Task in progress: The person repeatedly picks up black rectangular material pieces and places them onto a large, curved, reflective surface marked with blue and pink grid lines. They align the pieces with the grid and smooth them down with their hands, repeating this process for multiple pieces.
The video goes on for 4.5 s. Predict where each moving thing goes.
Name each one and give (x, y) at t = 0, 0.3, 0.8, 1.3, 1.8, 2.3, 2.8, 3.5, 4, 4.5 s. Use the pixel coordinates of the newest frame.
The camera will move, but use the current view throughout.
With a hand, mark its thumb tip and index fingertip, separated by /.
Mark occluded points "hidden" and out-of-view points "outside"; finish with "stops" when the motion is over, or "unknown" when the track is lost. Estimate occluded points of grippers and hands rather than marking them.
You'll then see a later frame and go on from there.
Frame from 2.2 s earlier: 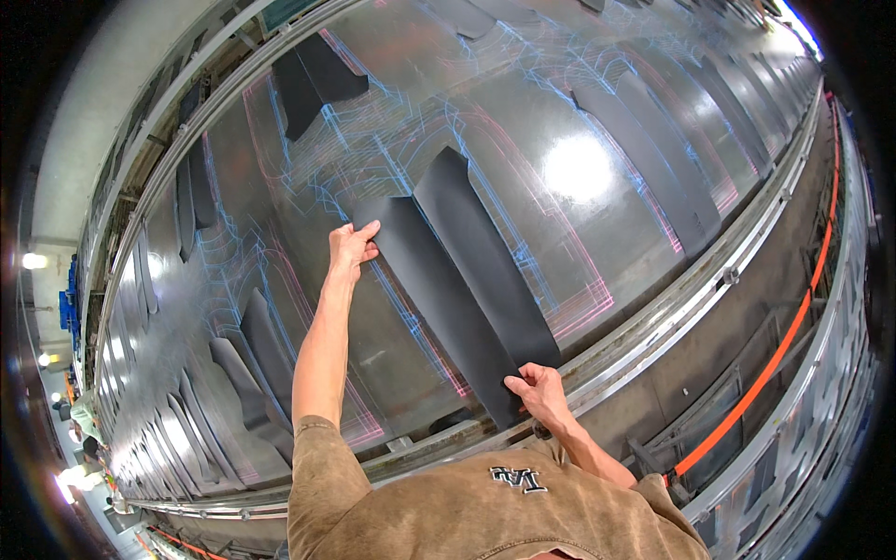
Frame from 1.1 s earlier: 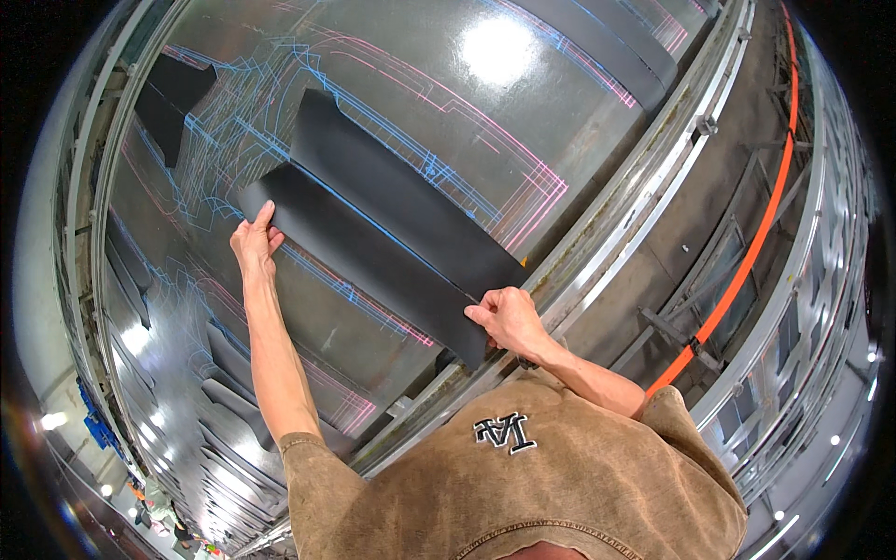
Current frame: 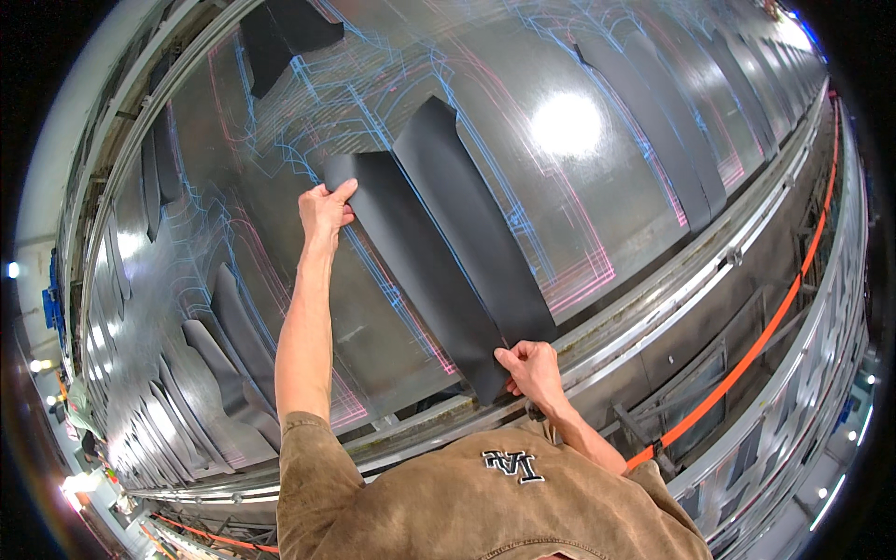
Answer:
left hand: (353, 180)/(348, 189) (355, 184)/(351, 191) (355, 187)/(351, 196) (357, 186)/(352, 193) (357, 184)/(351, 197) (404, 200)/(374, 159) (431, 202)/(435, 157) (456, 254)/(457, 209) (429, 196)/(424, 158) (498, 365)/(525, 339)
right hand: (500, 352)/(506, 368) (501, 352)/(508, 369) (501, 356)/(508, 373) (502, 355)/(508, 373) (500, 355)/(508, 372) (500, 351)/(507, 369) (501, 351)/(508, 368) (497, 350)/(505, 367) (499, 358)/(508, 362) (516, 363)/(526, 355)

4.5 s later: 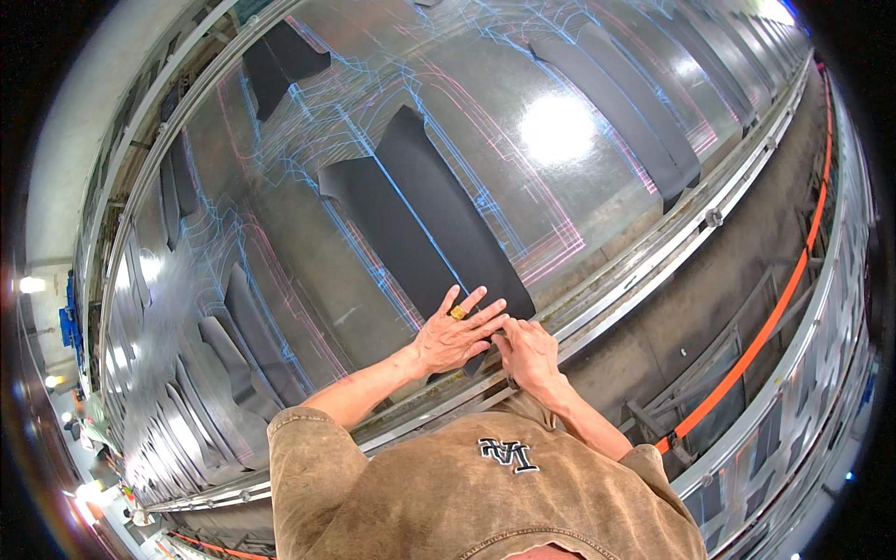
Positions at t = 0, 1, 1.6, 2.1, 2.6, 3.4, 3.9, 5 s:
left hand: (485, 345)/(506, 316) (477, 372)/(483, 346) (451, 394)/(448, 381) (404, 418)/(397, 408) (509, 357)/(503, 339) (518, 343)/(507, 328) stops
right hand: (499, 339)/(508, 330) (514, 334)/(524, 335) (533, 315)/(537, 313) (485, 273)/(493, 254) (403, 131)/(389, 115) (402, 129)/(401, 124) (395, 143)/(392, 142) (395, 141)/(394, 135)

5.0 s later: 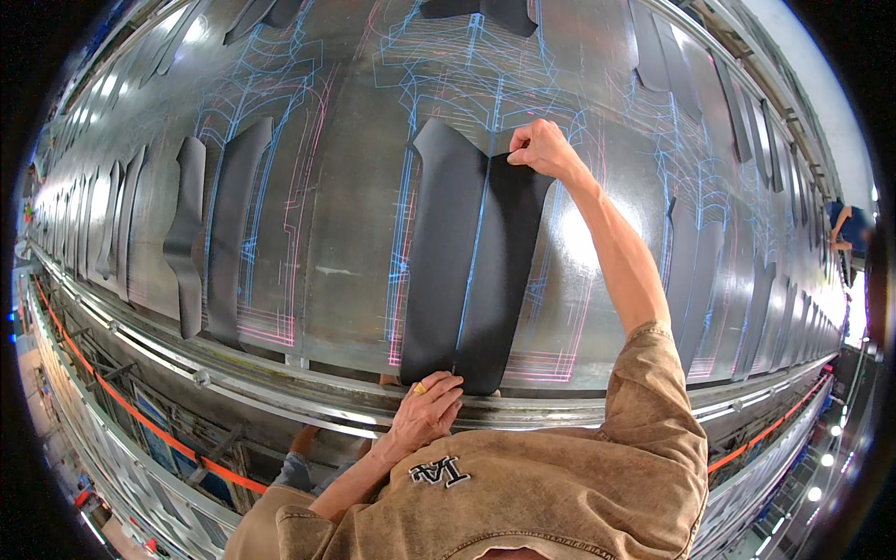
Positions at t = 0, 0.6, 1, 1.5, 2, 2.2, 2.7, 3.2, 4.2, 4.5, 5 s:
left hand: (457, 405)/(460, 391) (455, 401)/(459, 390) (455, 403)/(458, 391) (454, 401)/(457, 391) (453, 400)/(458, 390) (454, 399)/(458, 389) (436, 407)/(438, 393) outside (169, 504)/(201, 501) (189, 259)/(172, 234) (199, 264)/(205, 266)
right hand: (513, 157)/(517, 151) (506, 150)/(531, 128) (488, 202)/(508, 161) (478, 212)/(495, 165) (474, 189)/(483, 147) (461, 236)/(483, 189) unknown

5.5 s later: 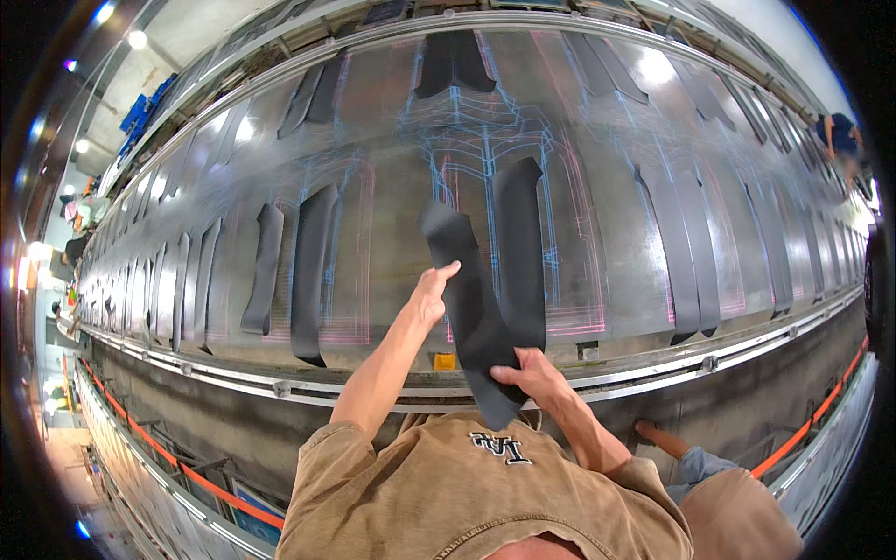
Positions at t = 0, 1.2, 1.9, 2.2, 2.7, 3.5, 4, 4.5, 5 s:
black fabric panel: (473, 311) (470, 261) (472, 258) (470, 259) (470, 258) (468, 268) (467, 264) (472, 258) (473, 254)
left hand: (457, 261)/(468, 262) (449, 175)/(443, 177) (449, 177)/(442, 180) (446, 178)/(439, 181) (447, 177)/(440, 181) (446, 171)/(437, 168) (446, 171)/(438, 168) (446, 174)/(439, 176) (450, 176)/(441, 180)
right hand: (492, 371)/(488, 362) (490, 344)/(493, 360) (491, 347)/(495, 368) (487, 348)/(489, 366) (490, 353)/(492, 372) stops

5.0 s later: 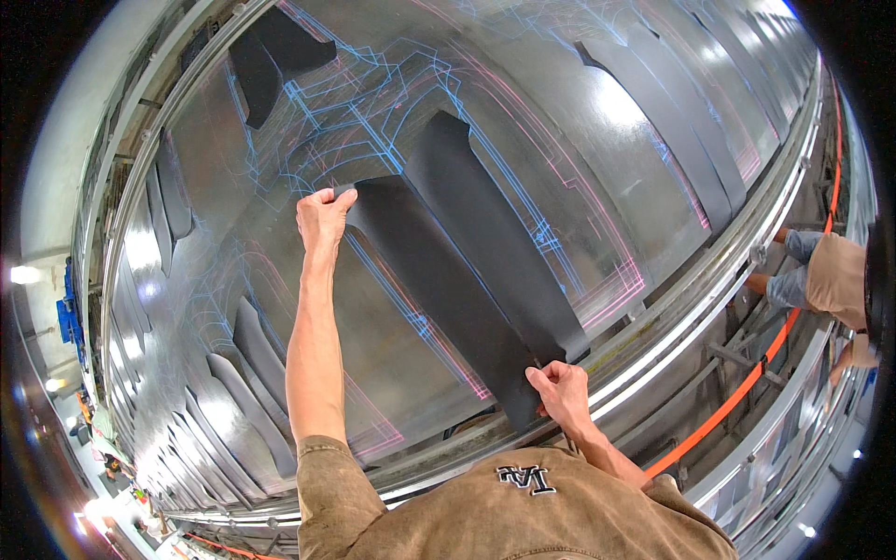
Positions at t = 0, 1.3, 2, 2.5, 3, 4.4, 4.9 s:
left hand: (351, 192)/(344, 201) (454, 242)/(457, 192) (526, 346)/(531, 295) (526, 384)/(546, 360) (430, 276)/(403, 230) (523, 376)/(544, 351) (304, 458)/(288, 454)
right hand: (530, 369)/(538, 386) (532, 369)/(540, 386) (531, 375)/(555, 383) (538, 365)/(545, 345) (509, 362)/(509, 313) (553, 396)/(556, 367) (533, 415)/(526, 405)

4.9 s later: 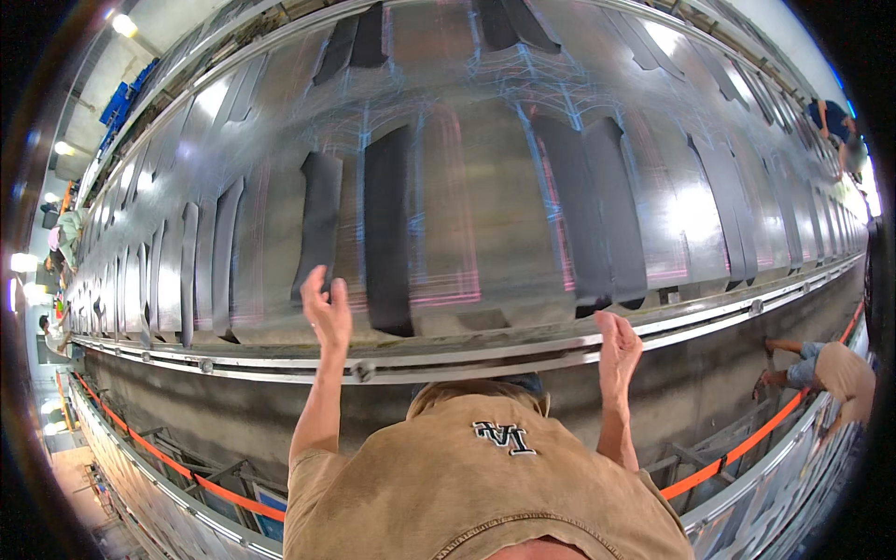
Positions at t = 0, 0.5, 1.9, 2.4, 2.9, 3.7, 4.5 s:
black fabric panel: (318, 224) (327, 228) (347, 284) (363, 259) (363, 246) (357, 245) (349, 250)
left hand: (342, 282)/(327, 270) (311, 285)/(305, 283) (336, 224)/(339, 224) (350, 164)/(344, 165) (354, 157)/(347, 159) (350, 157)/(346, 158) (351, 155)/(342, 152)
right hand: (604, 316)/(595, 313) (392, 304)/(390, 265) (341, 338)/(346, 338) (372, 314)/(380, 324) (376, 306)/(381, 318) (370, 310)/(374, 325) (366, 310)/(372, 325)

